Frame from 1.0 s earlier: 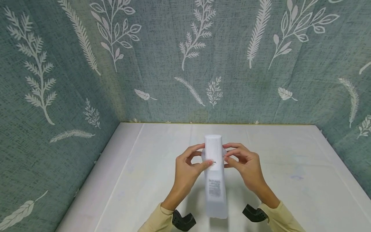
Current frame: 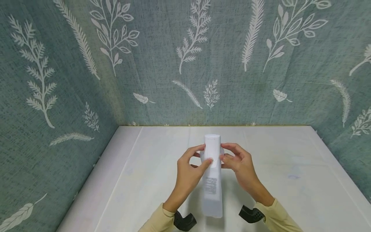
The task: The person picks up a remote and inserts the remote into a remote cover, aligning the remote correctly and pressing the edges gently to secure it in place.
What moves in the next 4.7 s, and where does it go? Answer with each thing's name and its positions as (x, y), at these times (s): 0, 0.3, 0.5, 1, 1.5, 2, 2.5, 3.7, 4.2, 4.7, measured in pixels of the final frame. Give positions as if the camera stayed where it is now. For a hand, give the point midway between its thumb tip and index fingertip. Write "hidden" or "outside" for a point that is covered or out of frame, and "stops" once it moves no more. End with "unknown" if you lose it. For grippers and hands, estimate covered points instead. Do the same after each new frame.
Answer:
white remote control: (212, 169) (211, 170) (211, 170) (211, 171) (213, 170) (213, 170) (214, 170) (217, 174) (219, 176) (219, 178)
translucent silicone remote cover: (212, 181) (210, 183) (209, 184) (211, 183) (215, 180) (215, 181) (215, 179) (217, 186) (219, 187) (220, 188)
left hand: (204, 151) (208, 154) (209, 155) (207, 154) (207, 152) (206, 153) (204, 154) (204, 161) stops
right hand: (216, 151) (216, 151) (216, 152) (216, 151) (213, 154) (214, 154) (217, 155) (222, 146) stops

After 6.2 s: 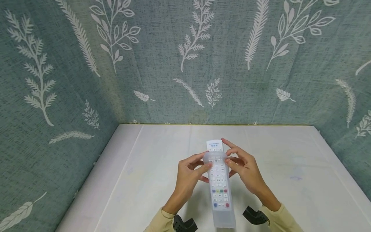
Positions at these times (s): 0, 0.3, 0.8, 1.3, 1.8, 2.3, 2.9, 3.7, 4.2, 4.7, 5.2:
white remote control: (218, 175) (218, 177) (218, 179) (219, 181) (216, 180) (218, 183) (219, 185) (221, 189) (217, 187) (217, 184) (214, 177)
translucent silicone remote cover: (220, 189) (220, 190) (218, 192) (220, 191) (217, 191) (220, 194) (220, 194) (222, 197) (217, 195) (218, 191) (215, 183)
right hand: (220, 158) (220, 158) (215, 159) (216, 161) (220, 163) (218, 161) (216, 158) (215, 165) (218, 162) (217, 159) (218, 153)

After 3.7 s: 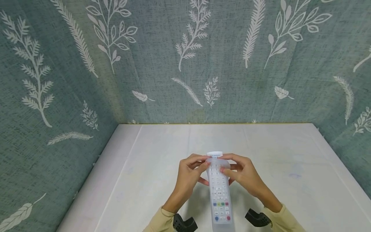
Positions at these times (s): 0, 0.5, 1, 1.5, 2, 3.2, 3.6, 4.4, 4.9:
white remote control: (219, 188) (215, 186) (216, 183) (213, 176) (214, 172) (215, 173) (216, 173) (218, 172) (219, 175)
translucent silicone remote cover: (220, 195) (216, 194) (216, 190) (213, 182) (214, 178) (214, 178) (216, 179) (219, 180) (219, 183)
left hand: (206, 160) (205, 161) (205, 159) (200, 151) (206, 153) (210, 156) (210, 157) (208, 154) (204, 154)
right hand: (214, 163) (217, 161) (216, 158) (216, 152) stops

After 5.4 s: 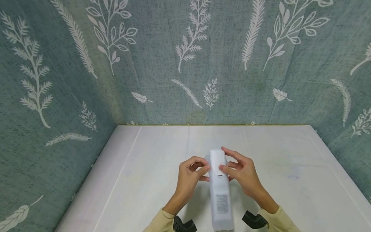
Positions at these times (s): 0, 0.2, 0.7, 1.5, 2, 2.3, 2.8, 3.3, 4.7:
translucent silicone remote cover: (221, 192) (221, 193) (216, 188) (215, 188) (215, 187) (217, 185) (219, 190) (221, 189) (217, 185)
left hand: (205, 165) (205, 165) (203, 155) (206, 155) (204, 155) (203, 159) (203, 163) (205, 161) (212, 155)

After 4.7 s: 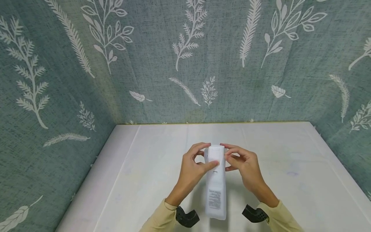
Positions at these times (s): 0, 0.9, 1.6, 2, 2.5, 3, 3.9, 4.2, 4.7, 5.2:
white remote control: (215, 179) (216, 178) (214, 177) (215, 175) (217, 178) (215, 173) (213, 170) (214, 171) stops
translucent silicone remote cover: (216, 183) (217, 183) (215, 180) (216, 179) (218, 180) (216, 174) stops
left hand: (210, 153) (202, 155) (204, 149) (206, 148) (209, 151) (207, 149) (206, 152) stops
right hand: (220, 156) (215, 149) (214, 149) (218, 152) (219, 151) (217, 149) (214, 150) (216, 148) stops

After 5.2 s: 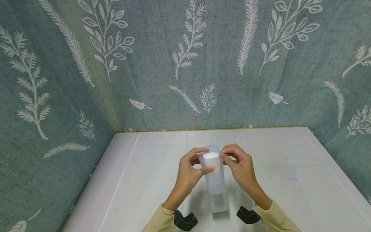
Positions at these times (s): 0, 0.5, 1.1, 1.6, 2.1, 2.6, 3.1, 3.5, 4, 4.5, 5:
white remote control: (216, 180) (216, 182) (217, 183) (219, 189) (220, 185) (219, 187) (218, 185) (218, 180) (218, 173) stops
translucent silicone remote cover: (216, 180) (216, 182) (218, 183) (220, 189) (220, 185) (219, 187) (218, 185) (218, 178) (218, 172) stops
left hand: (206, 158) (204, 159) (204, 156) (202, 161) (204, 162) (201, 160) (204, 162) (210, 177) (213, 198) stops
right hand: (215, 154) (214, 158) (215, 158) (214, 162) (216, 162) (216, 162) (216, 158) (219, 153) (222, 149) (221, 150) (220, 153)

